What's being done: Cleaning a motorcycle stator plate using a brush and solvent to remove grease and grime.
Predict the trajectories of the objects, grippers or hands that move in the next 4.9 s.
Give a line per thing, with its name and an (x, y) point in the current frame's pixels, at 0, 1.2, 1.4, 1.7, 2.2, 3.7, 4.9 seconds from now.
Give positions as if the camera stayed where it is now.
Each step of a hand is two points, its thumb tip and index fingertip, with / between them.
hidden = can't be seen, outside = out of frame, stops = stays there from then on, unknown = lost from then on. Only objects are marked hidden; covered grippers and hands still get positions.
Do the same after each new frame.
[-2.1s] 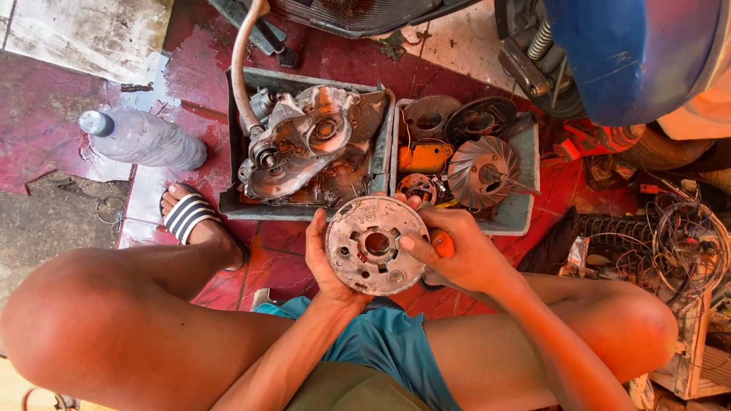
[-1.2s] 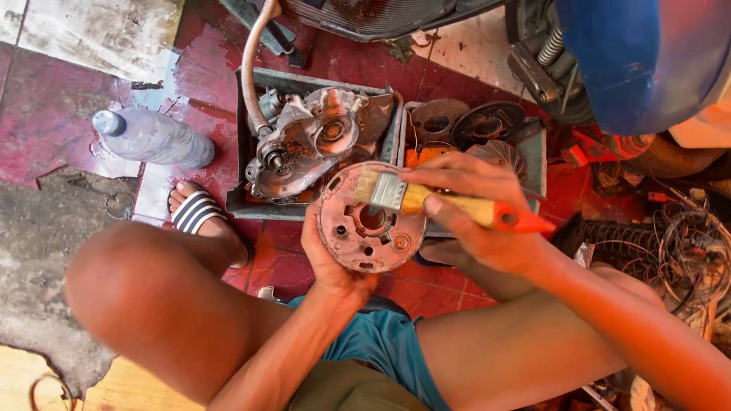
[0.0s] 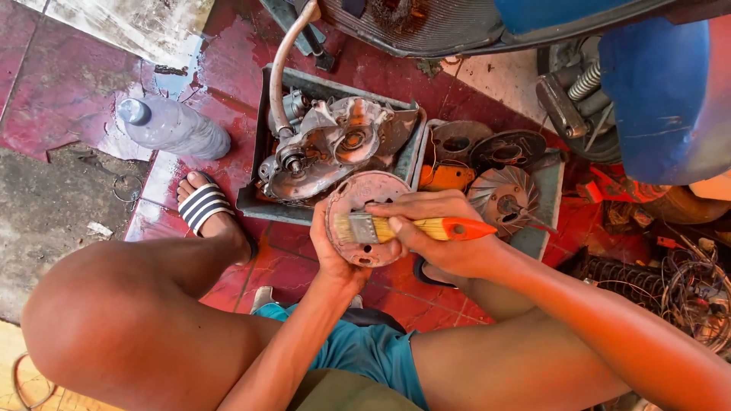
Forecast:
round metal stator plate: (370, 219) (384, 231) (385, 229) (384, 229) (384, 232) (385, 237) (361, 224)
yellow and orange paintbrush: (411, 228) (430, 211) (440, 226) (450, 215) (433, 241) (447, 229) (467, 218)
left hand: (324, 201)/(381, 210) (350, 185)/(391, 186) (343, 206)/(371, 202) (345, 208)/(375, 201) (347, 210)/(377, 205) (346, 211)/(372, 210) (341, 210)/(366, 212)
right hand: (396, 217)/(375, 203) (424, 204)/(395, 187) (429, 229)/(397, 222) (437, 214)/(405, 204) (423, 244)/(393, 242) (439, 219)/(408, 208) (456, 214)/(433, 210)

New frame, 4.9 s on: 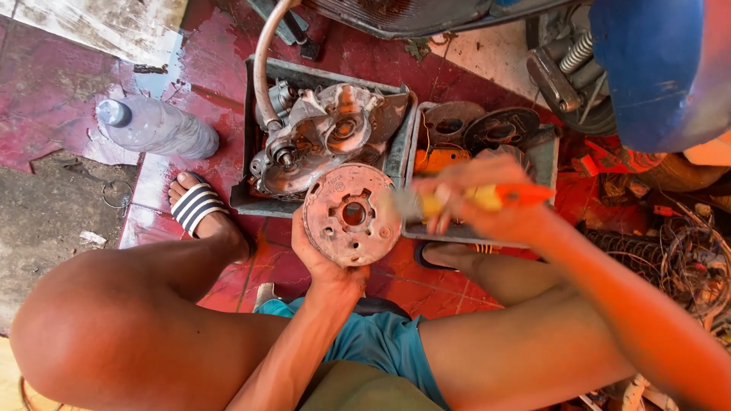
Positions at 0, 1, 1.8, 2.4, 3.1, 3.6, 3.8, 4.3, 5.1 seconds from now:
round metal stator plate: (353, 215) (379, 226) (373, 227) (371, 226) (369, 222) (372, 226) stops
yellow and orange paintbrush: (459, 200) (426, 214) (426, 224) (421, 221) (432, 226) (433, 236) (434, 228) (435, 234) (430, 246)
left hand: (331, 201)/(357, 202) (345, 204)/(369, 207) (347, 204)/(370, 210) (345, 203)/(369, 212) (336, 197)/(359, 207) (334, 192)/(357, 205) (332, 194)/(355, 207) (333, 195)/(357, 207) (338, 197)/(359, 205)
right hand: (448, 197)/(424, 195) (409, 206)/(391, 213) (408, 206)/(394, 202) (402, 211)/(380, 201) (411, 216)/(385, 217) (415, 229)/(387, 223) (415, 225)/(387, 215) (416, 236)/(390, 228) (407, 248)/(378, 239)

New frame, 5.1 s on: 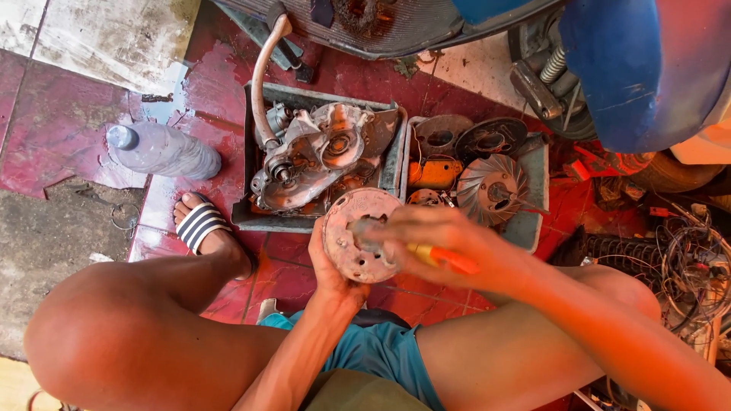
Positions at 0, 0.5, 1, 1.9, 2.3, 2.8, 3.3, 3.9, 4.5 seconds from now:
round metal stator plate: (365, 235) (368, 236) (373, 236) (378, 229) (372, 230) (378, 230) (386, 241) (384, 240) (377, 245)
yellow and orange paintbrush: (416, 248) (418, 243) (422, 223) (445, 202) (427, 231) (413, 256) (426, 245) (428, 214) (420, 226)
left hand: (331, 206)/(352, 214) (330, 206)/(351, 214) (332, 203)/(356, 211) (335, 197)/(354, 205) (330, 194)/(359, 202) (330, 214)/(372, 211) (341, 216)/(375, 213) (339, 216)/(363, 215) (338, 219)/(354, 226)
right hand: (394, 250)/(366, 243) (401, 241)/(372, 222) (404, 218)/(384, 213) (398, 200)/(390, 193) (387, 244)/(375, 235) (373, 269)/(359, 259) (389, 233)/(371, 224) (397, 207)/(383, 193) (378, 236)/(363, 223)

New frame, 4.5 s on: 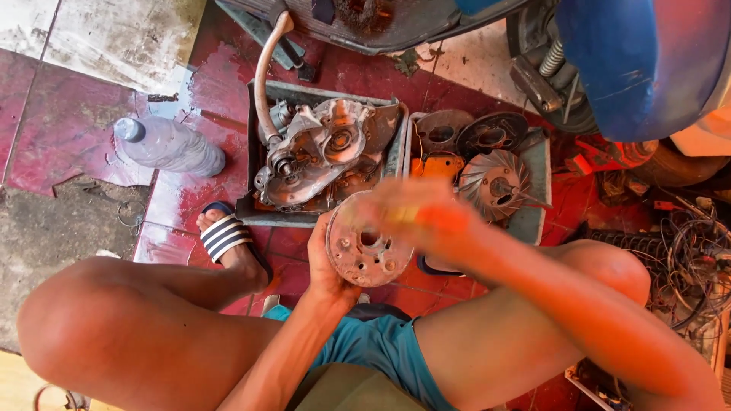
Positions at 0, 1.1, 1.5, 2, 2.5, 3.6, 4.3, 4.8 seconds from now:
round metal stator plate: (370, 239) (376, 240) (366, 227) (361, 224) (362, 221) (333, 215) stops
yellow and orange paintbrush: (407, 215) (408, 191) (391, 271) (401, 195) (386, 282) (391, 218) (401, 270) (419, 212)
left hand: (330, 213)/(347, 220) (335, 212)/(352, 221) (334, 203)/(351, 212) (330, 200)/(347, 210) (327, 198)/(351, 202) (316, 199)/(342, 198) (311, 202)/(337, 197) (310, 204)/(336, 197)
right hand: (366, 226)/(351, 213) (372, 194)/(364, 181) (355, 246)/(347, 230) (366, 208)/(368, 203) (354, 253)/(332, 237) (363, 214)/(361, 215) (360, 259)/(342, 253) (382, 215)/(366, 214)

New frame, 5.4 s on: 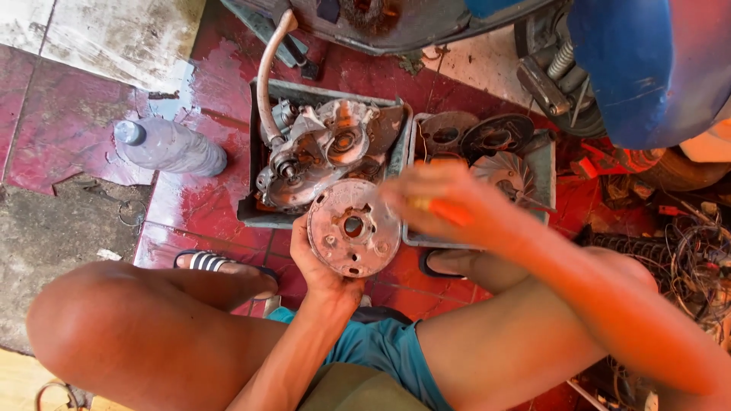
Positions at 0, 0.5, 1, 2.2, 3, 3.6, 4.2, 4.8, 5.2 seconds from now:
round metal stator plate: (354, 227) (368, 230) (370, 232) (385, 241) (382, 239) (386, 244) (385, 248) (377, 239) (381, 248)
yellow and orange paintbrush: (426, 204) (434, 195) (419, 235) (415, 207) (409, 256) (414, 189) (418, 241) (399, 285) (416, 249)
left hand: (323, 211)/(349, 202) (326, 212)/(349, 204) (339, 205)/(349, 221) (348, 209)/(371, 213) (350, 212)/(364, 222) (362, 223)/(366, 219) (358, 221)/(365, 222) (349, 215)/(360, 220) (344, 215)/(357, 222)
right hand: (390, 214)/(378, 212) (399, 222)/(379, 217) (387, 217)/(363, 205) (388, 206)/(377, 202) (377, 233)/(363, 226) (380, 201)/(389, 208) (377, 250)/(367, 246) (374, 277)/(368, 274) (375, 262)/(357, 258)

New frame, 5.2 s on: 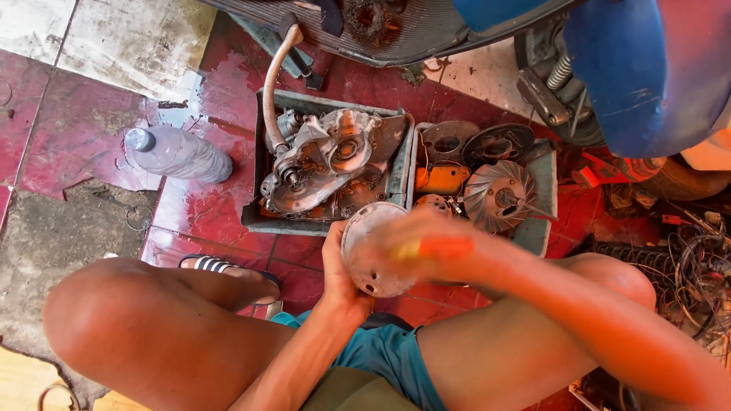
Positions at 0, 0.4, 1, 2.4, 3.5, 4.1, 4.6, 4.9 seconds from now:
round metal stator plate: (380, 249) (391, 252) (374, 241) (348, 226) (346, 225) (349, 224) (364, 235) (367, 242)
yellow and orange paintbrush: (413, 249) (419, 221) (406, 274) (418, 214) (411, 261) (438, 243) (436, 209) (433, 204)
left hand: (343, 216)/(357, 223) (344, 217)/(361, 226) (334, 210)/(354, 222) (318, 202)/(340, 212) (326, 201)/(345, 217) (325, 199)/(342, 217) (331, 202)/(346, 222) (336, 205)/(349, 226)
right hand: (373, 262)/(355, 258) (388, 235)/(375, 236) (372, 281)/(356, 283) (386, 210)/(376, 205) (371, 253)/(351, 247) (400, 241)/(374, 226) (404, 225)/(396, 222) (403, 217)/(382, 207)

